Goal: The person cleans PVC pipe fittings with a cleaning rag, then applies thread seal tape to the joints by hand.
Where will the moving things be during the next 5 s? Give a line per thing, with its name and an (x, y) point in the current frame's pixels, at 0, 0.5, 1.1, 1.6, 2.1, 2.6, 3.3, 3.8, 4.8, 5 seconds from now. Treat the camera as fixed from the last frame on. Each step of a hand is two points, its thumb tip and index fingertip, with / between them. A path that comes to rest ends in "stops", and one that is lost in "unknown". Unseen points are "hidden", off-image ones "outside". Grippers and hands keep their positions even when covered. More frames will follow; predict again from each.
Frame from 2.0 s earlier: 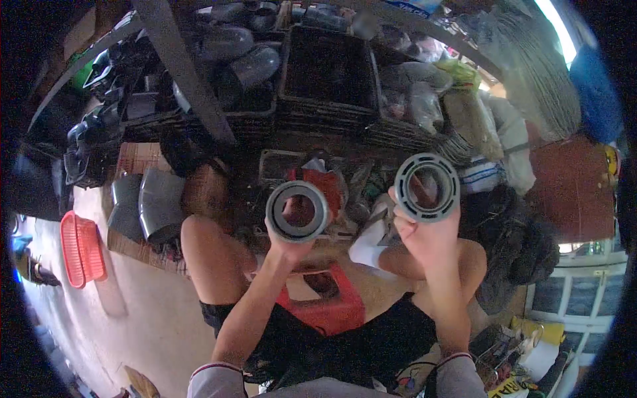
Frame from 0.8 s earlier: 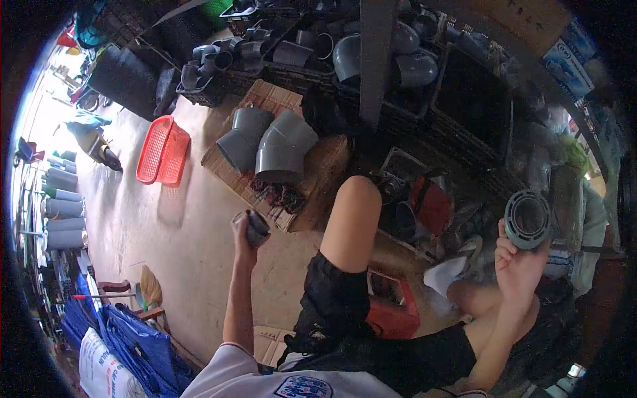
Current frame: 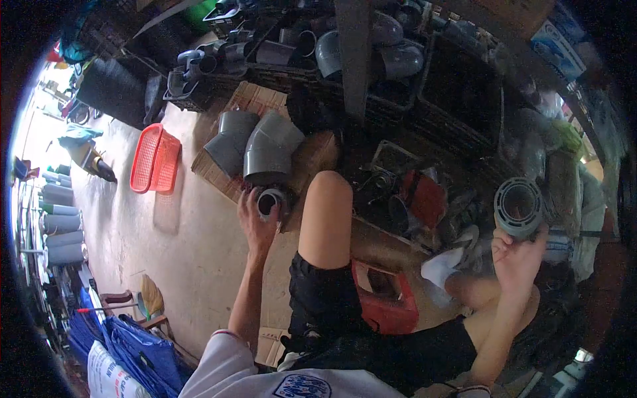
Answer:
gray PVC male threaded adapter: (519, 208) (480, 207) (407, 141) (368, 117) (395, 127) (427, 207) (423, 207) (439, 215) (447, 213) (440, 201)
red cleaning rag: (423, 198) (423, 198) (423, 198) (417, 181) (481, 178) (478, 211) (466, 208) (463, 222) (467, 231) (477, 215)
left hand: (274, 207)/(254, 189) (470, 251)/(466, 182) (389, 125)/(419, 133) (348, 106)/(377, 107) (388, 124)/(400, 123) (444, 218)/(448, 197) (431, 193)/(450, 200) (446, 226)/(445, 201) (453, 216)/(450, 194) (433, 182)/(444, 183)
right hand: (540, 219)/(515, 206) (504, 218)/(484, 207) (444, 228)/(454, 213) (406, 204)/(416, 194) (513, 174)/(505, 170) (444, 232)/(462, 205) (439, 238)/(449, 210) (463, 194)/(444, 190) (468, 204)/(452, 203) (458, 212)/(469, 193)

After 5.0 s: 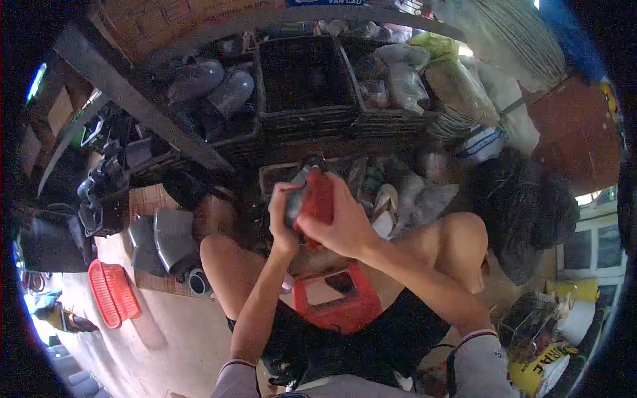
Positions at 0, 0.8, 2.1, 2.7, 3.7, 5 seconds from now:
gray PVC male threaded adapter: (295, 207) (271, 246) (325, 149) (300, 127) (319, 139) (328, 138)
red cleaning rag: (317, 204) (309, 237) (359, 140) (341, 123) (350, 121) (369, 136)
left hand: (272, 198)/(293, 187) (276, 252)/(248, 212) (314, 114)/(334, 115) (304, 115)/(289, 102) (319, 121)/(305, 108) (338, 137)/(301, 102)
right hand: (302, 211)/(317, 181) (290, 195)/(257, 191) (352, 174)/(353, 97) (328, 91)/(316, 96) (345, 101)/(336, 99) (365, 104)/(356, 102)

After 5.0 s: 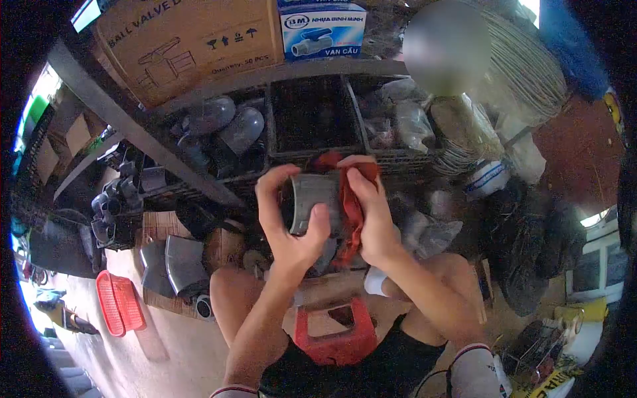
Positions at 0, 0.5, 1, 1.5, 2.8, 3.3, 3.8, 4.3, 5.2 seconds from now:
gray PVC male threaded adapter: (316, 204) (315, 194) (330, 228) (349, 212) (316, 186) (320, 186) (312, 188) (337, 206) (321, 180)
red cleaning rag: (351, 204) (363, 189) (330, 197) (380, 174) (394, 197) (406, 204) (364, 196) (416, 173) (403, 199)
left hand: (324, 204)/(292, 170) (263, 176)/(318, 166) (323, 199)/(343, 199) (328, 202)/(329, 189) (305, 198)/(282, 170) (347, 231)/(279, 175) (330, 210)/(284, 178) (344, 254)/(296, 182) (297, 193)/(299, 157)
right hand: (351, 171)/(344, 166) (355, 176)/(358, 171) (344, 224)/(337, 203) (384, 148)/(372, 167) (414, 144)/(390, 152) (399, 206)/(415, 182) (346, 188)/(359, 169) (412, 149)/(418, 142) (371, 191)/(390, 172)

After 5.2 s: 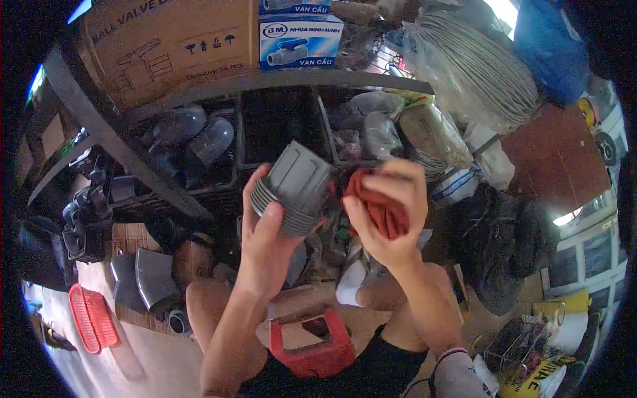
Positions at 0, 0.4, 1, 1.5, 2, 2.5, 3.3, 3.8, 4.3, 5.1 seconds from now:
red cleaning rag: (377, 205) (340, 230) (397, 174) (336, 237) (367, 198) (343, 234) (380, 196) (326, 238) (375, 207) (350, 199)
left hand: (271, 200)/(271, 166) (294, 214)/(266, 177) (312, 234)/(254, 174) (276, 204)/(255, 178) (299, 217)/(266, 188) (293, 223)/(278, 180) (313, 225)/(266, 170) (273, 212)/(251, 179) (304, 224)/(263, 181) (290, 218)/(257, 185)
right hand: (345, 198)/(364, 179) (318, 225)/(326, 206) (377, 160)/(386, 151) (320, 228)/(325, 213) (340, 191)/(358, 172) (321, 230)/(330, 209) (346, 192)/(359, 176) (315, 242)/(311, 210) (343, 199)/(360, 181) (329, 193)/(339, 174)

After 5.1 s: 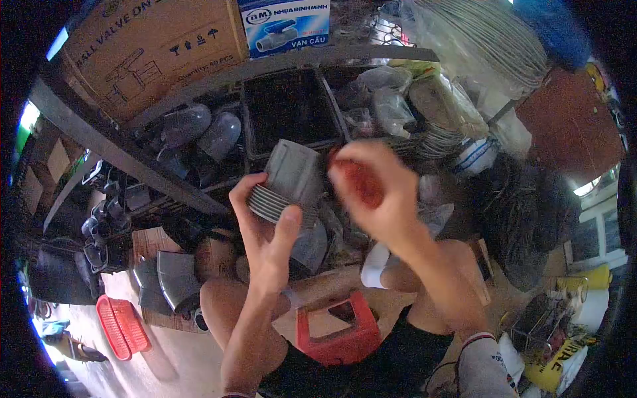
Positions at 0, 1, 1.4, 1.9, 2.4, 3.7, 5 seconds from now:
gray PVC male threaded adapter: (287, 182) (301, 192) (300, 181) (306, 191) (296, 181) (298, 188) (181, 321)
red cleaning rag: (357, 180) (402, 165) (364, 187) (403, 158) (340, 209) (430, 148) (414, 149)
left hand: (294, 207)/(259, 176) (317, 220)/(258, 172) (315, 211)/(274, 170) (329, 230)/(260, 168) (319, 213)/(263, 172) (319, 227)/(272, 165) (186, 318)/(183, 327)
right hand: (335, 176)/(342, 155) (363, 163)/(378, 141) (339, 188)/(350, 166) (374, 146)/(387, 128) (321, 199)/(331, 178) (435, 108)/(425, 107) (411, 118)/(394, 115)

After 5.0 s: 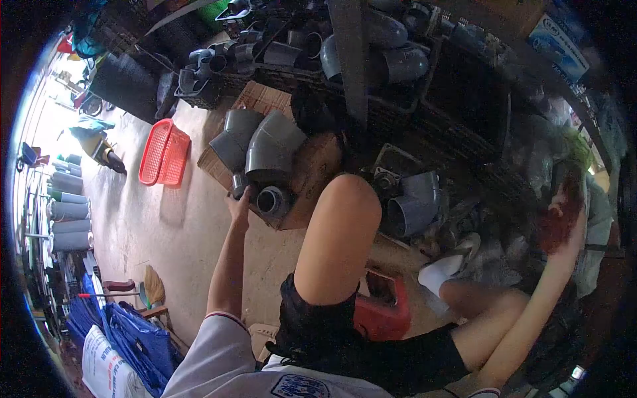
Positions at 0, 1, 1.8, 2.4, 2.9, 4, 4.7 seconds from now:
gray PVC female adapter fitting: (272, 202) (277, 200) (289, 120) (557, 201) (557, 189) (517, 216) (534, 194)
red cleaning rag: (560, 215) (557, 221) (546, 209) (552, 218) (531, 193) (497, 203) (508, 178)
left hand: (249, 187)/(236, 193) (284, 214)/(264, 189) (211, 133)/(275, 92) (497, 151)/(523, 167) (524, 181)/(506, 150) (479, 151)/(487, 170) (506, 163)/(496, 163)
right hand: (575, 193)/(566, 179) (575, 195)/(562, 183) (567, 179)/(556, 173) (571, 186)/(559, 182) (514, 187)/(541, 176) (503, 191)/(508, 177) (497, 181)/(517, 160)

